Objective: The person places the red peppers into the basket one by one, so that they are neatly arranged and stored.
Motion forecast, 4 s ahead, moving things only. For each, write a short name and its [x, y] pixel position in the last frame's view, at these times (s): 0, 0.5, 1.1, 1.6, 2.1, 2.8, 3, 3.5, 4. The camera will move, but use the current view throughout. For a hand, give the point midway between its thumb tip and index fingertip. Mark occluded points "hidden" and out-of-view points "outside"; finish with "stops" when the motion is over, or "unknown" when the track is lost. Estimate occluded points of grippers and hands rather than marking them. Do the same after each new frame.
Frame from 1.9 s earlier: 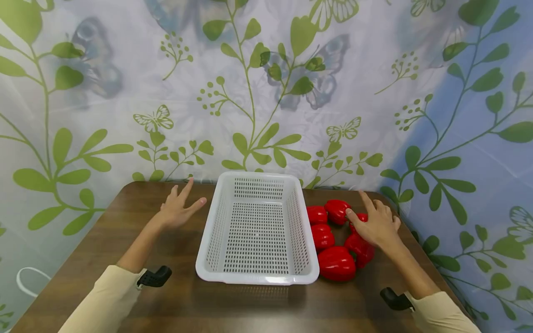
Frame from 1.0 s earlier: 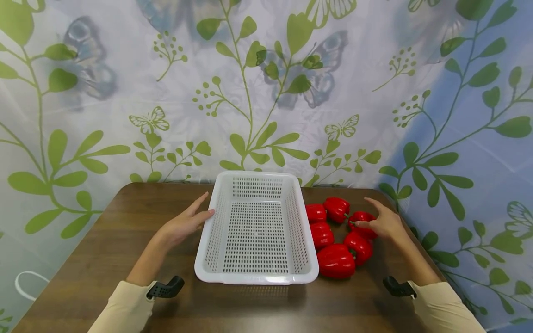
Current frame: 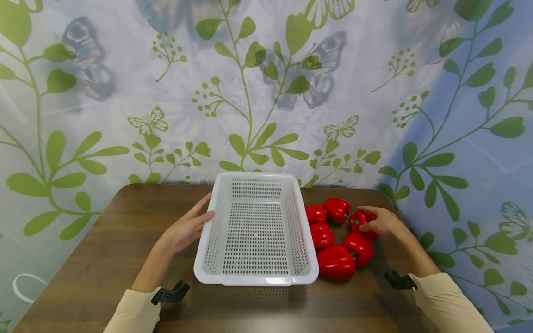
red bell pepper: [362, 224] [363, 221] [366, 212] [354, 197] [325, 184] [281, 176] [268, 176] [247, 178] [239, 190]
right hand: [365, 219] [366, 219] [369, 207] [357, 191] [330, 178] [287, 168] [274, 168] [252, 172] [243, 183]

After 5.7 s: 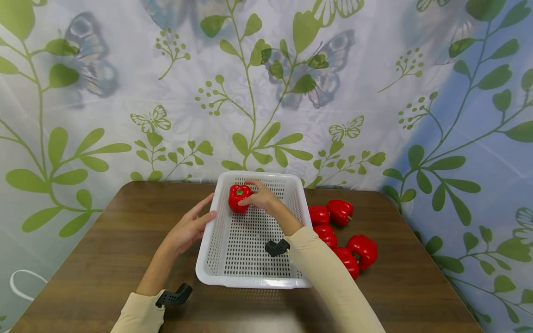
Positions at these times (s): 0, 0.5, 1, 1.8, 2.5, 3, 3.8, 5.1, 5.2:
red bell pepper: [362, 251] [362, 251] [362, 251] [362, 251] [362, 251] [362, 251] [365, 251] [363, 241] [363, 240]
right hand: [245, 193] [249, 184] [265, 180] [305, 184] [342, 211] [360, 236] [366, 252] [367, 241] [368, 239]

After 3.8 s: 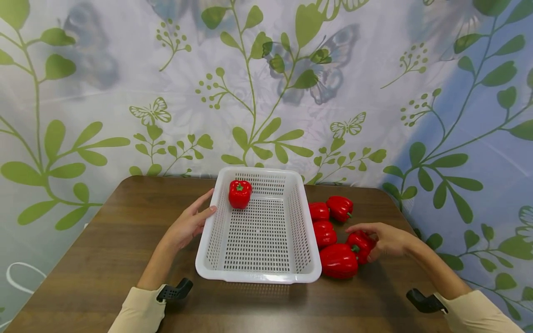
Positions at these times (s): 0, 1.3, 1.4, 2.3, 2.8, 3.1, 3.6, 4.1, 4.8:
red bell pepper: [361, 246] [359, 237] [359, 236] [343, 207] [330, 194] [316, 187] [298, 183] [276, 182] [266, 182]
right hand: [362, 247] [363, 237] [363, 235] [347, 203] [332, 190] [320, 183] [302, 176] [282, 174] [272, 176]

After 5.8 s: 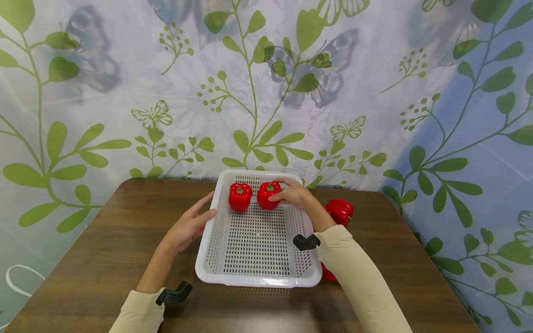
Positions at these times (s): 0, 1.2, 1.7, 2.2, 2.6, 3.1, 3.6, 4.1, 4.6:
right hand: [275, 190] [275, 192] [279, 185] [286, 181] [296, 185] [315, 197] [333, 214] [344, 236] [348, 256]

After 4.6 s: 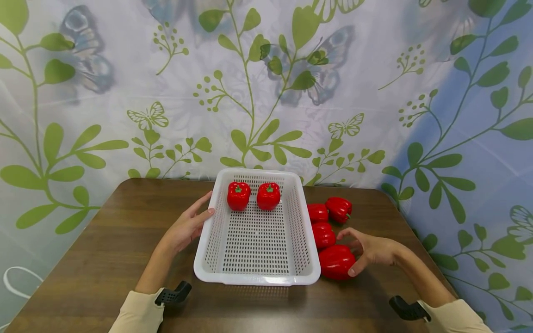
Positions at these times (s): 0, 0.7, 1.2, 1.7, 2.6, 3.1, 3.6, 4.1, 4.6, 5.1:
red bell pepper: [337, 263] [338, 263] [338, 262] [347, 254] [332, 212] [312, 201] [289, 195] [265, 197] [245, 203] [238, 214]
right hand: [347, 254] [350, 260] [353, 259] [358, 245] [335, 205] [311, 193] [288, 187] [264, 191] [245, 199] [236, 210]

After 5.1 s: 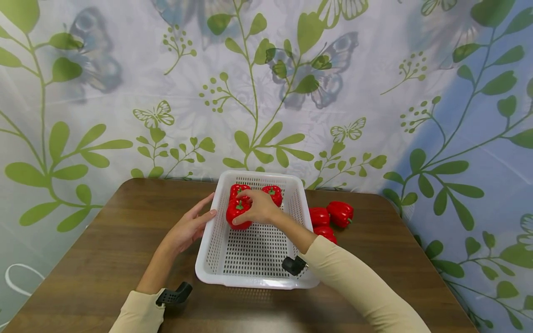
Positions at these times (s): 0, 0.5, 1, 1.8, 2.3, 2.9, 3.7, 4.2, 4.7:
right hand: [238, 209] [237, 214] [235, 215] [237, 214] [245, 209] [267, 198] [301, 202] [323, 216] [332, 235]

